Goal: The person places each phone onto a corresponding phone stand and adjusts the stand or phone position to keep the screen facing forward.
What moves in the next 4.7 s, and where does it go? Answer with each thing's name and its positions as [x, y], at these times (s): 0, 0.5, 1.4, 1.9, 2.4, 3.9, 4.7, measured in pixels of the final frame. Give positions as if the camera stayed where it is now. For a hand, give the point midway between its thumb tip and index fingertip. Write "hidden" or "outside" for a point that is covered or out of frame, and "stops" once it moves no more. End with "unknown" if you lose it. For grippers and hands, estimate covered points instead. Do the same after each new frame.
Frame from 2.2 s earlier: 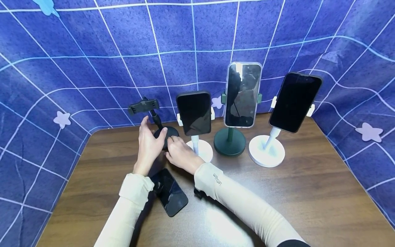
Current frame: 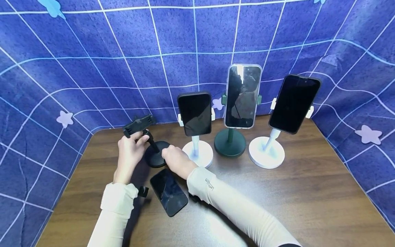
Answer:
black phone stand: [151, 142] [149, 150] [149, 154] [150, 155] [153, 154] [156, 151] [156, 151]
black smartphone: [169, 192] [169, 192] [169, 192] [169, 192] [169, 192] [177, 203] [183, 198]
left hand: [144, 135] [142, 145] [145, 149] [151, 161] [154, 168] [155, 186] [158, 185]
right hand: [162, 158] [163, 166] [166, 172] [167, 177] [169, 183] [179, 205] [179, 213]

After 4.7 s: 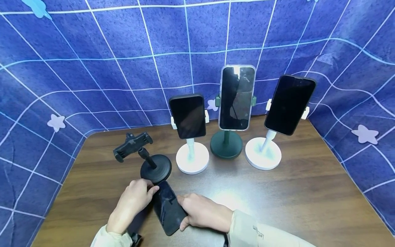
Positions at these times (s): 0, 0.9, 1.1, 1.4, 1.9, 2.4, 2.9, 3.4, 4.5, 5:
black smartphone: [169, 207] [169, 207] [169, 207] [169, 207] [168, 195] [168, 182] [177, 168] [190, 151] [209, 136] [205, 134]
left hand: [152, 189] [151, 189] [152, 190] [158, 188] [155, 176] [155, 155] [163, 140] [173, 137] [201, 152] [195, 148]
right hand: [174, 217] [173, 214] [175, 214] [170, 206] [167, 193] [169, 181] [184, 168] [196, 149] [208, 136] [206, 132]

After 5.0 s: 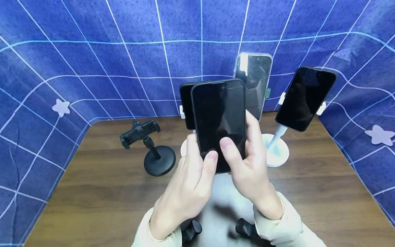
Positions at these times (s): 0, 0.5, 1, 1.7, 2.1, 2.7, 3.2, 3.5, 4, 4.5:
black smartphone: [219, 126] [194, 113] [200, 108] [198, 113] [189, 118] [185, 134] [178, 130] [177, 131] [175, 132] [172, 130]
left hand: [208, 140] [190, 135] [181, 134] [190, 132] [177, 128] [171, 130] [163, 127] [163, 127] [161, 127] [141, 130]
right hand: [222, 123] [210, 133] [220, 130] [211, 133] [203, 139] [198, 140] [188, 145] [185, 147] [180, 149] [177, 146]

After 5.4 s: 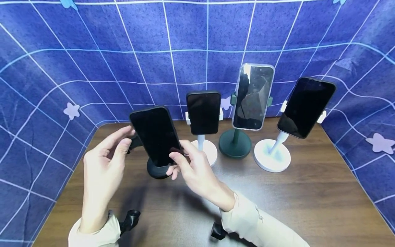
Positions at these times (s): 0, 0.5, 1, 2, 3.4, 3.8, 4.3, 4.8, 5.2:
black phone stand: [154, 167] [154, 167] [163, 166] [168, 167] [172, 167] [173, 166] [176, 166] [176, 168] [172, 169]
black smartphone: [157, 136] [152, 136] [149, 135] [144, 138] [142, 140] [140, 140] [141, 140] [142, 140] [144, 140]
left hand: [126, 133] [131, 134] [141, 140] [133, 146] [132, 143] stops
right hand: [165, 151] [163, 152] [159, 150] [166, 137] [156, 140] [158, 141] [160, 142] stops

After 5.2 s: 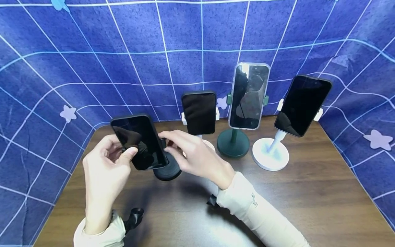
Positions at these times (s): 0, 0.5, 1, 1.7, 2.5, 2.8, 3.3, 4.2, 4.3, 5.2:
left hand: [127, 145] [132, 144] [134, 154] [137, 148] [137, 151] [138, 151] [138, 149] stops

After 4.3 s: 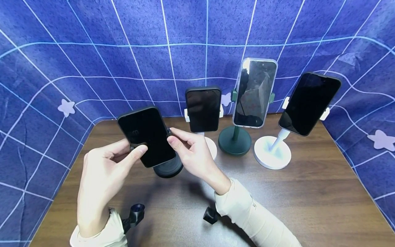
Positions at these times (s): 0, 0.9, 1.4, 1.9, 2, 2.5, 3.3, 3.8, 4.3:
left hand: [140, 145] [141, 145] [140, 145] [140, 145] [140, 144] [140, 145] [142, 143] [144, 141] [141, 134]

